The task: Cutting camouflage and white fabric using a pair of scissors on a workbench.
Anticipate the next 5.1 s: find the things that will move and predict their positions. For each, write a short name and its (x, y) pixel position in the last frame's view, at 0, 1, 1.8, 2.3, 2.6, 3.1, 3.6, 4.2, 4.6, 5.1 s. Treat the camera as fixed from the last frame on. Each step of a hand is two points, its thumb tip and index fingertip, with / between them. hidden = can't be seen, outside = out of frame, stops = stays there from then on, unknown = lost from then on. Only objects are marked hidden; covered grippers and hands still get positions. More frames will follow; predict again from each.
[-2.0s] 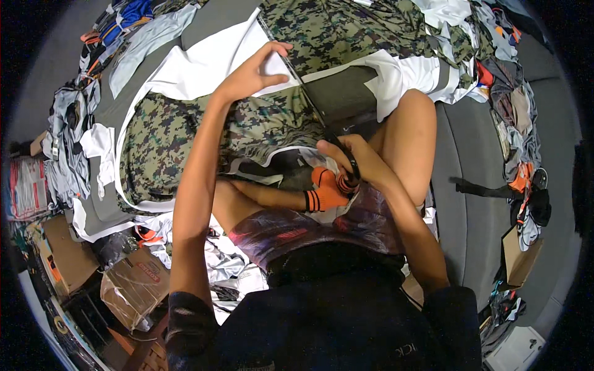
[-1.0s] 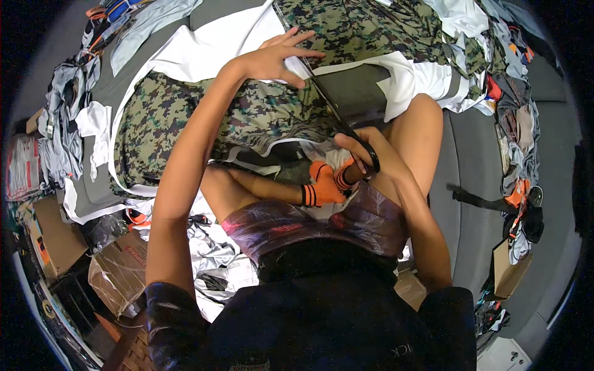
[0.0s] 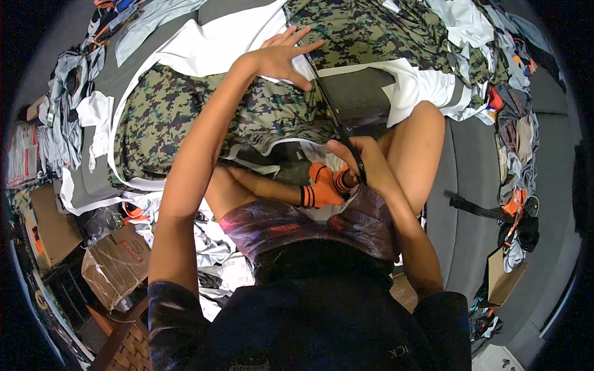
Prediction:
black-handled scissors: (341, 130) (337, 129) (340, 131) (370, 148) (444, 78) (455, 61) (461, 66) (460, 66) (469, 70) (408, 73)
large camouflage and white fabric sheet: (259, 91) (260, 91) (262, 91) (270, 83) (261, 79) (253, 91) (261, 84) (251, 80) (258, 88) (254, 85)
right hand: (331, 148)/(347, 167) (329, 148)/(348, 168) (332, 148)/(349, 168) (374, 167)/(377, 176) (432, 97)/(434, 98) (452, 73)/(458, 69) (457, 75)/(464, 71) (456, 76)/(464, 73) (466, 80)/(467, 74) (424, 98)/(427, 83)

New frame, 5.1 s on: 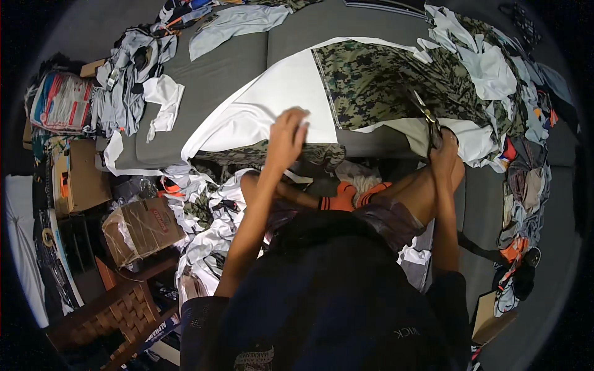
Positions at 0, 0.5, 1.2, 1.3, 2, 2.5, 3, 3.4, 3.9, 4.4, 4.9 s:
black-handled scissors: (431, 121) (397, 188) (346, 175) (347, 173) (347, 172) (345, 172) (345, 172) (345, 172) (346, 173) (348, 175) (343, 156)
large camouflage and white fabric sheet: (306, 111) (303, 123) (308, 132) (309, 132) (311, 134) (311, 134) (310, 134) (310, 134) (312, 130) stops
left hand: (308, 128)/(306, 119) (323, 121)/(321, 99) (322, 130)/(312, 85) (326, 132)/(315, 85) (326, 134)/(317, 86) unknown
right hand: (440, 143)/(446, 130) (391, 197)/(388, 198) (335, 185)/(342, 198) (335, 182)/(342, 196) (333, 179)/(345, 195) (330, 179)/(347, 199) (330, 180)/(348, 200) (331, 181)/(349, 201) (331, 183)/(347, 201) (336, 185)/(347, 203) (330, 164)/(345, 186)

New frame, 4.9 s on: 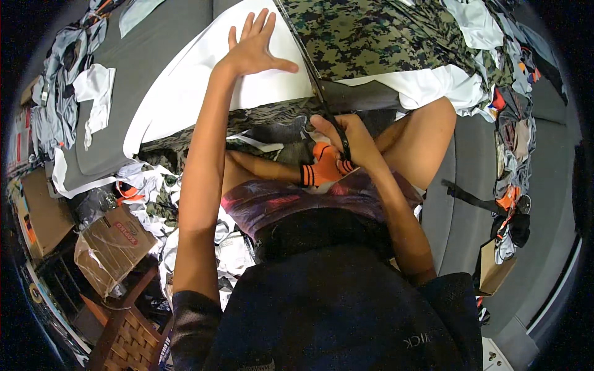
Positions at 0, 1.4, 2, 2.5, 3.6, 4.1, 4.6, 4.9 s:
black-handled scissors: (328, 111) (320, 94) (318, 92) (319, 93) (312, 75) (314, 73) (306, 57) (306, 57)
left hand: (293, 70)/(272, 16) (286, 57)/(266, 9) unknown
right hand: (313, 123)/(334, 148) (307, 104)/(329, 131) (306, 103)/(328, 127) (306, 105)/(328, 134) (297, 81)/(324, 110) (302, 82)/(328, 111) (290, 64)/(317, 95) (291, 61)/(318, 92)

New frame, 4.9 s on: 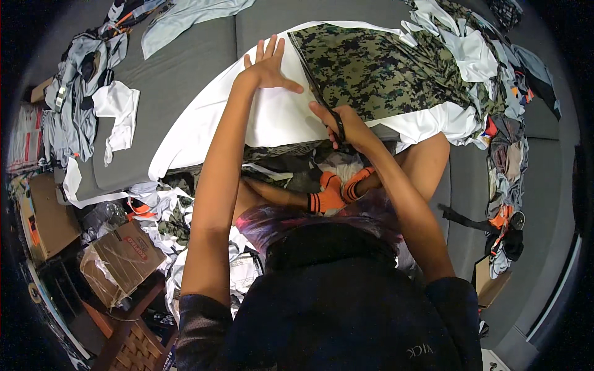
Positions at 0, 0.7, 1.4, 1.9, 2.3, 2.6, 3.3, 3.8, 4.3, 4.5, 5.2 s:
black-handled scissors: (324, 103) (322, 104) (316, 93) (316, 90) (315, 88) (315, 87) (310, 76) (306, 77) (337, 105) (359, 125) (425, 154)
large camouflage and white fabric sheet: hidden hidden (277, 116) (276, 115) (275, 115) (275, 114) (271, 116) (268, 117) (255, 127) (257, 131) (249, 130)
smaller camouflage panel with white edging: hidden hidden hidden hidden hidden hidden hidden hidden (396, 84) (396, 84) (444, 97)
right hand: (311, 107)/(332, 135) (310, 108)/(330, 137) (305, 97)/(325, 123) unknown

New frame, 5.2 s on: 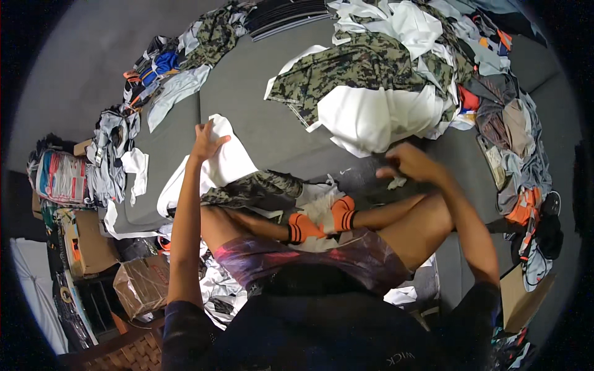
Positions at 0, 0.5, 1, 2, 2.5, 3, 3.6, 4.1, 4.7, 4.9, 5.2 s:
black-handled scissors: (382, 160) (461, 57) (339, 77) hidden hidden (375, 96) stops
large camouflage and white fabric sheet: (227, 176) (223, 173) (213, 178) (259, 120) (246, 109) (265, 119) (264, 121) (261, 124) (270, 126) (185, 65) (171, 39)
smaller camouflage panel with white edging: (357, 88) (405, 49) (401, 53) stops
left hand: (227, 137)/(210, 118) (183, 181)/(168, 161) (159, 172)/(156, 164) (143, 188)/(143, 184) (117, 125)/(118, 129) (247, 192)/(234, 162) (263, 209)/(247, 189) (226, 200)/(225, 196) (116, 165)/(115, 152) (54, 174)/(53, 165) (63, 199)/(62, 190)
right hand: (385, 168)/(399, 165) (452, 42)/(456, 60) (368, 91)/(390, 83) unknown

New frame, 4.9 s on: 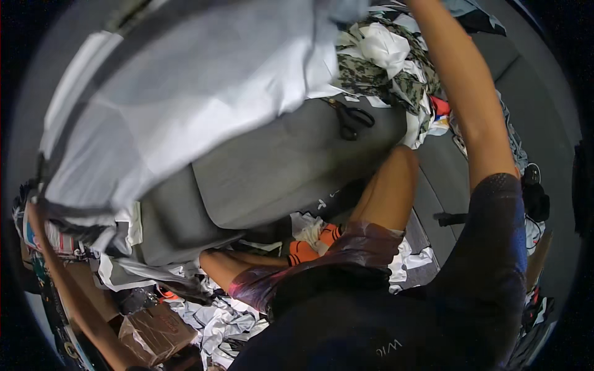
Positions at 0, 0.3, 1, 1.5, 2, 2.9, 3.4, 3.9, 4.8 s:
large camouflage and white fabric sheet: (190, 97) (177, 73) (267, 118) (265, 119) (252, 107) (232, 117) (223, 115) (189, 90) (242, 112)
left hand: (59, 198)/(57, 189) (67, 224)/(66, 216) (118, 246)/(118, 240) (116, 221)/(123, 223) (130, 226)/(127, 217) (206, 181)/(207, 180) (183, 183)/(184, 170) (72, 164)/(71, 157) (147, 209)/(143, 191)
right hand: outside outside (383, 97)/(379, 93) (390, 78)/(391, 77) (387, 52)/(389, 55) (308, 111)/(308, 106) (328, 100)/(324, 89) outside (367, 63)/(360, 54)

